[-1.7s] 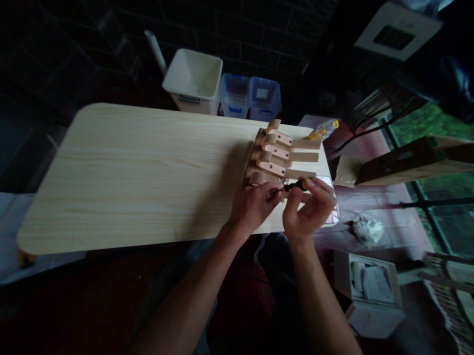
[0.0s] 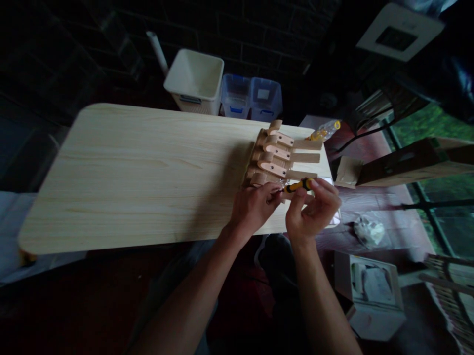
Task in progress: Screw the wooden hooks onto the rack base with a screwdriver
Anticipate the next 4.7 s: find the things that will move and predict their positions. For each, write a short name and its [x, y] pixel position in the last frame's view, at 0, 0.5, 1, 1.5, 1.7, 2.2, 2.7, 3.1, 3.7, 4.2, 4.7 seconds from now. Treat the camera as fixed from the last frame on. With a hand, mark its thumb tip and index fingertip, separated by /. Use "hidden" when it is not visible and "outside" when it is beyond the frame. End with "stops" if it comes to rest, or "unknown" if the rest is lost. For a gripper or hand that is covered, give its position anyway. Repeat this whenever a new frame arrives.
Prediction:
right hand: [297, 192]/[310, 186] [303, 199]/[311, 192] [298, 191]/[311, 185] [301, 197]/[311, 191] [299, 192]/[311, 185] [302, 199]/[311, 192] [297, 188]/[311, 185] [299, 198]/[308, 192] [303, 195]/[309, 186] [298, 195]/[308, 188] [304, 197]/[310, 188]

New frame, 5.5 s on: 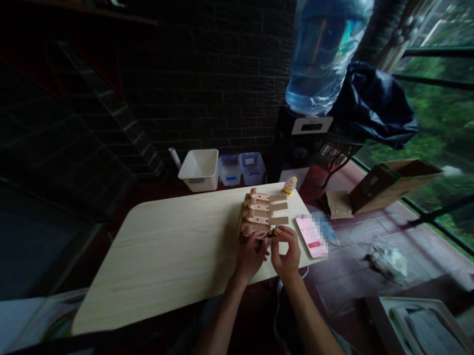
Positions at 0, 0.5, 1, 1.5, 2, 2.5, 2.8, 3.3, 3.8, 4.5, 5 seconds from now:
yellow and black screwdriver: [273, 233] [272, 230] [273, 222] [271, 216] [274, 217] stops
right hand: [275, 239]/[277, 233] [275, 236]/[277, 230] [279, 226]/[278, 221] [276, 220]/[272, 212] [275, 221]/[272, 214] [273, 225]/[269, 219] [275, 223]/[272, 216] [274, 225]/[270, 222] [278, 224]/[271, 220] [278, 224]/[274, 221] [279, 224]/[275, 219]

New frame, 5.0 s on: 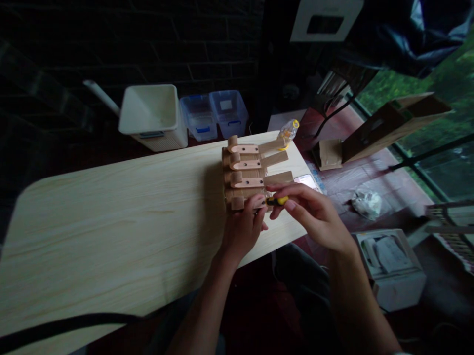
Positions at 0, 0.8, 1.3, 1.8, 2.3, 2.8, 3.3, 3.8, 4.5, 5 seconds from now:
yellow and black screwdriver: [275, 201] [268, 203] [269, 204] [272, 204] [272, 205] [267, 207] [270, 205] [268, 206] [264, 212] [265, 208]
right hand: [283, 207]/[275, 199] [273, 213]/[257, 200] [274, 212]/[262, 199] [273, 213]/[269, 202] [271, 215]/[271, 205] [269, 217]/[271, 206] [280, 208]/[270, 197] [278, 214]/[271, 202] [273, 220]/[266, 211] [273, 215]/[272, 204]

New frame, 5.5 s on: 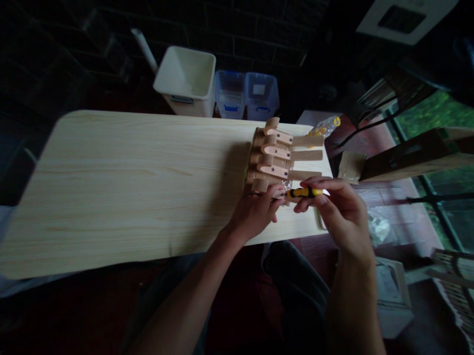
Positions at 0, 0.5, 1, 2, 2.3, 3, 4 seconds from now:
yellow and black screwdriver: [301, 193] [297, 197] [294, 199] [296, 196] [292, 195] [299, 198] [301, 197]
right hand: [314, 200]/[313, 191] [315, 201]/[309, 196] [300, 204]/[298, 194] [300, 206]/[294, 191] [299, 206]/[287, 187] [306, 207]/[300, 193] [309, 207]/[302, 191]

